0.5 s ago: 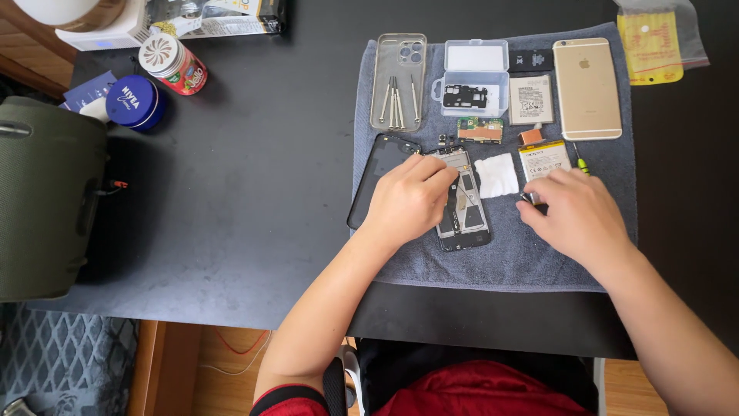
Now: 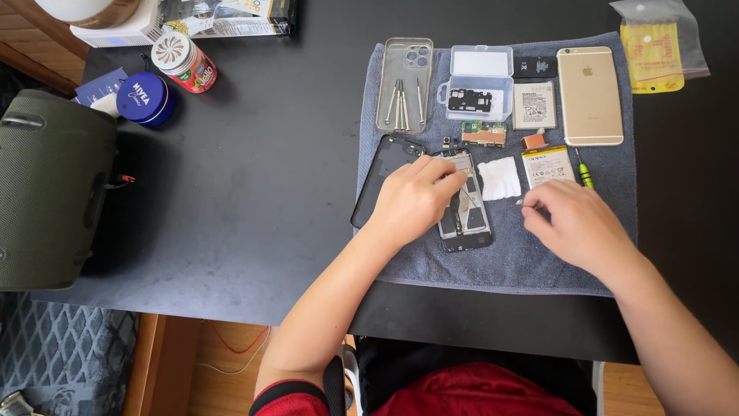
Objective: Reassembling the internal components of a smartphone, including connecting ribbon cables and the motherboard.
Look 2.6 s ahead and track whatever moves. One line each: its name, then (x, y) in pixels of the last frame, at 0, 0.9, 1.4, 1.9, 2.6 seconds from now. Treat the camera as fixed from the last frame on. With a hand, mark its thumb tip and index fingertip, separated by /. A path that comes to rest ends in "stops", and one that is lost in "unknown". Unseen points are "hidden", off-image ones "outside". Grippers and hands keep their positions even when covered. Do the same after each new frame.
small silver precision screwdriver: (523, 203) (526, 210) (541, 208) stops
left hand: (431, 180)/(455, 181) (473, 208)/(490, 211) (492, 221)/(500, 210) (495, 222)/(500, 212) (494, 224)/(505, 213)
right hand: (527, 213)/(532, 213) (532, 204)/(545, 187) (552, 203)/(579, 199) (554, 203)/(585, 198) (553, 209)/(581, 212)

